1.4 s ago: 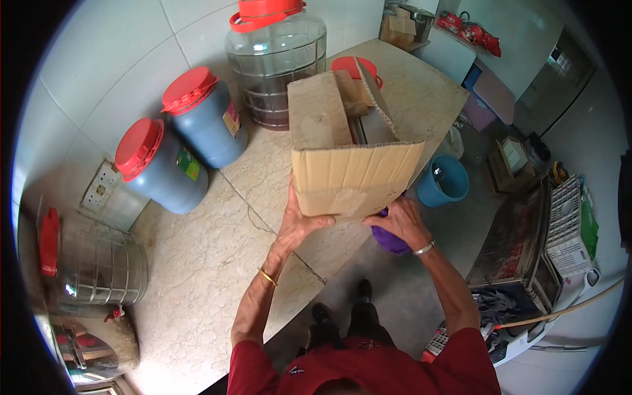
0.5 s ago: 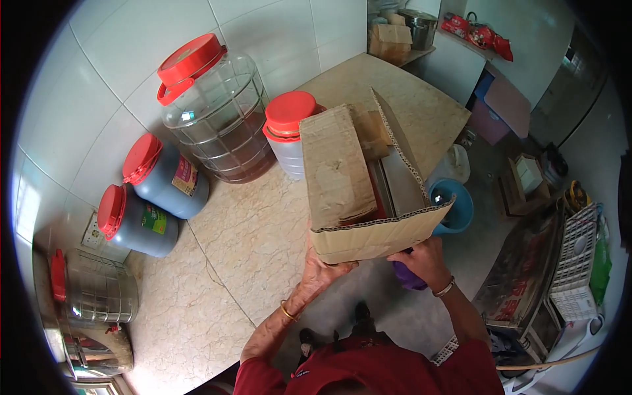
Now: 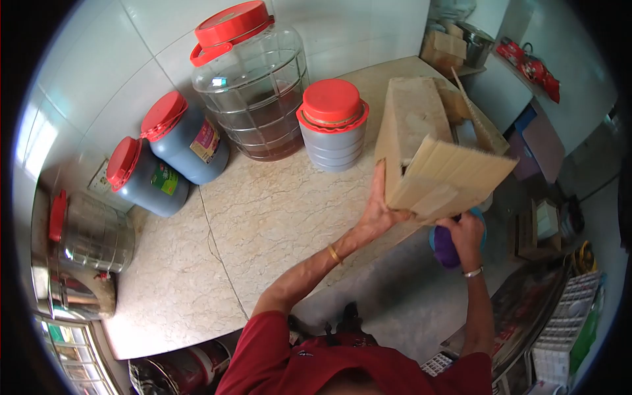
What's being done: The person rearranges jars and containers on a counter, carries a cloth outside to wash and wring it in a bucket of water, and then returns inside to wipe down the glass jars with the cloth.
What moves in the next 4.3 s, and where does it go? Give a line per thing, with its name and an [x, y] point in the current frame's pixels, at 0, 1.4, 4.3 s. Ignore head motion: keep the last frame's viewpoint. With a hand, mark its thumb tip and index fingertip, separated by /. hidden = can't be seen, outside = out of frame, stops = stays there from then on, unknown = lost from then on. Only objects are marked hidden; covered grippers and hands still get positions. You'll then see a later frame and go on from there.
open cardboard box: [434, 153] [409, 99] [409, 99]
purple cloth: [445, 246] [400, 180] hidden
large red-lidded glass jar with brown liquid: [253, 89] [286, 67] hidden
left hand: [409, 212]/[386, 159] [228, 13]/outside unknown
right hand: [439, 222]/[454, 212] [385, 181]/[388, 172] unknown

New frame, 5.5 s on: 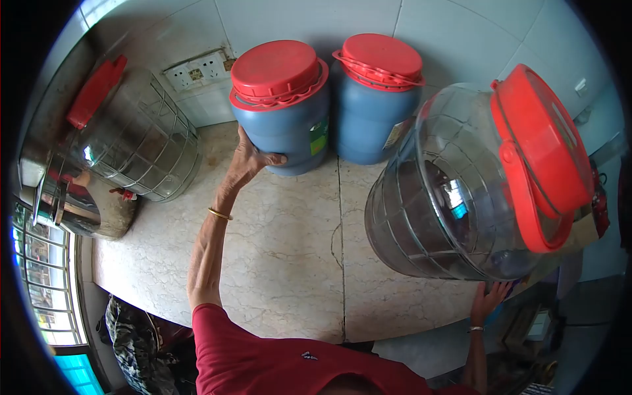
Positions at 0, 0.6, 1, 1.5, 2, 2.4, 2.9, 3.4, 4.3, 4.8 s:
large red-lidded glass jar with brown liquid: [464, 188] [464, 188] [464, 188] [464, 188] [461, 188] [428, 231] [226, 259] [170, 238] stops
small ribbed container with red lid: [532, 216] [532, 216] [530, 205] [528, 153] stops
blue red-lidded container with pink label: [375, 102] [375, 102] [375, 102] [375, 102] [375, 102] [375, 102] [375, 102] [375, 102] [376, 95] [403, 107]
left hand: [287, 161]/[254, 115] [287, 172]/[261, 140] [321, 236]/[313, 223] [329, 267]/[308, 241] [375, 191]/[370, 168] [328, 214]/[342, 188] [176, 300]/[176, 280] [180, 301]/[176, 297] [378, 142]/[344, 131] [406, 152]/[371, 127]
right hand: [484, 285]/[499, 276] [479, 276]/[499, 261] [490, 215]/[522, 219] [505, 167]/[523, 177] [478, 182]/[461, 177] [466, 210]/[443, 204] [317, 208]/[297, 200] [263, 185]/[265, 189] [405, 89]/[396, 84] [442, 104]/[428, 100]

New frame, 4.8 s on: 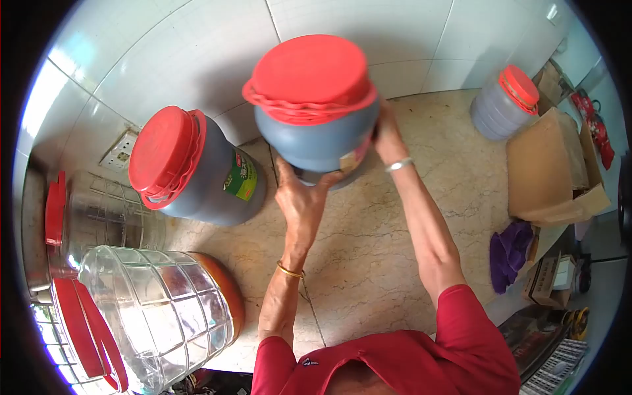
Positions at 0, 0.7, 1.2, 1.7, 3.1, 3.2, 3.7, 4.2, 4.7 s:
large red-lidded glass jar with brown liquid: [153, 314] [153, 314] [153, 314] [153, 314] [153, 314] [153, 314] [150, 303] [153, 241] [156, 182]
blue red-lidded container with pink label: [316, 117] [473, 84] [466, 96] stops
blue red-lidded container with green label: [197, 170] [197, 170] [197, 170] [199, 169] [388, 91] [388, 92] [381, 102] stops
left hand: [335, 171]/[287, 155] [455, 129]/[425, 95] [216, 200]/[202, 199] [176, 211]/[179, 195] [356, 155]/[329, 138] [358, 248]/[327, 229] [217, 355]/[164, 347] [214, 317]/[161, 302] [199, 261]/[149, 250]
right hand: [373, 89]/[355, 88] [459, 125]/[485, 124] [355, 137]/[349, 134] [230, 122]/[222, 142] [395, 125]/[427, 101] [396, 128]/[429, 109] [236, 348]/[231, 289] [206, 315]/[210, 258] [195, 253]/[213, 189]

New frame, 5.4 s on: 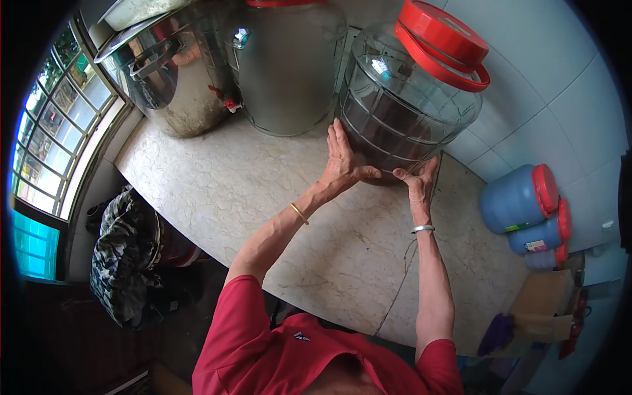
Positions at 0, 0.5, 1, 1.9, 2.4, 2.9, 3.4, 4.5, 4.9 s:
purple cloth: [497, 334] [497, 334] [497, 334] [497, 334] [497, 334] [499, 324] [437, 327] [215, 349] outside
large red-lidded glass jar with brown liquid: [410, 101] [401, 104] [388, 116] [388, 116] [388, 116] [388, 116] [388, 116] hidden hidden
left hand: [378, 177]/[335, 120] [354, 180]/[321, 130] [254, 378]/[254, 378] [205, 309]/[207, 309] [243, 308]/[244, 308] [258, 335]/[258, 334] [277, 327]/[277, 329] outside outside
right hand: [394, 167]/[429, 148] [385, 169]/[425, 160] [406, 226]/[424, 200] [327, 287]/[328, 277] [441, 341]/[456, 334] [492, 319]/[508, 318] [420, 330]/[435, 323] [206, 336]/[206, 342] outside/[157, 393]

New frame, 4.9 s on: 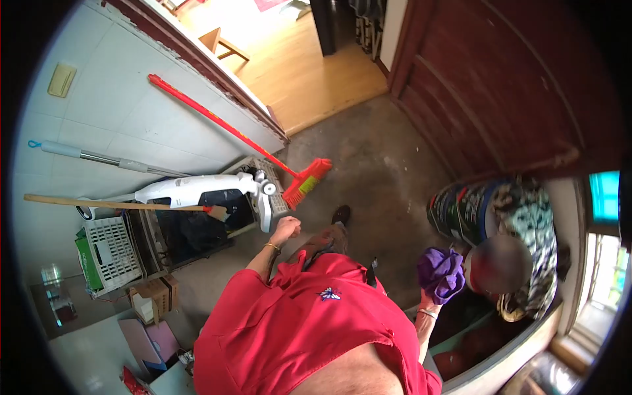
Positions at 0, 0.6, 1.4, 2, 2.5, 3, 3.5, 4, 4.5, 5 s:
purple cloth: [440, 273] [420, 127] [299, 6] outside [209, 10] [206, 12] outside outside outside outside
left hand: [298, 222]/[298, 223] [275, 170]/[276, 172] [256, 67]/[257, 69] outside [201, 8]/[206, 6] [199, 11]/[203, 8] outside outside outside outside
right hand: [456, 265]/[446, 264] [430, 113]/[423, 111] outside/[296, 0] outside outside outside outside outside outside outside

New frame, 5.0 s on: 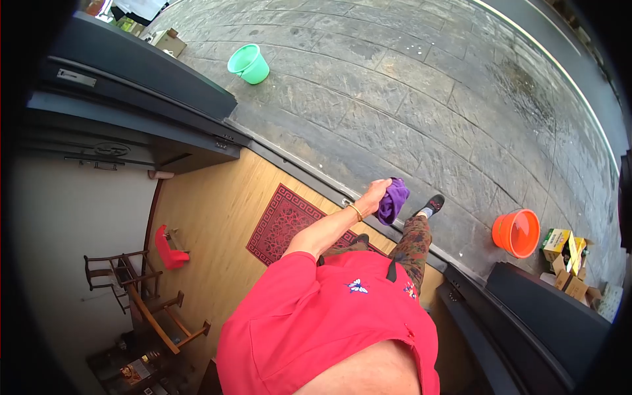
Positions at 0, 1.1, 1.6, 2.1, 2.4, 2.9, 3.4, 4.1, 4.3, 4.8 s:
purple cloth: [392, 200] [529, 191] [544, 228] [538, 237] [528, 237] [532, 236] [536, 241] [526, 239] [521, 239] [533, 243]
left hand: [390, 179]/[392, 184] [549, 174]/[547, 177] [562, 217]/[559, 221] [533, 218]/[534, 220] [519, 222]/[518, 231] [523, 231]/[523, 234] [531, 241]/[528, 238] [524, 231]/[526, 234] [518, 230]/[518, 234] [528, 244]/[525, 240]
right hand: [401, 323]/[400, 322] [545, 210]/[543, 210] [551, 239]/[548, 245] [535, 231]/[525, 239] [529, 230]/[520, 238] [522, 242]/[517, 235] [525, 249]/[529, 241] [519, 242]/[508, 244] [519, 240]/[506, 242] [521, 248]/[525, 241]

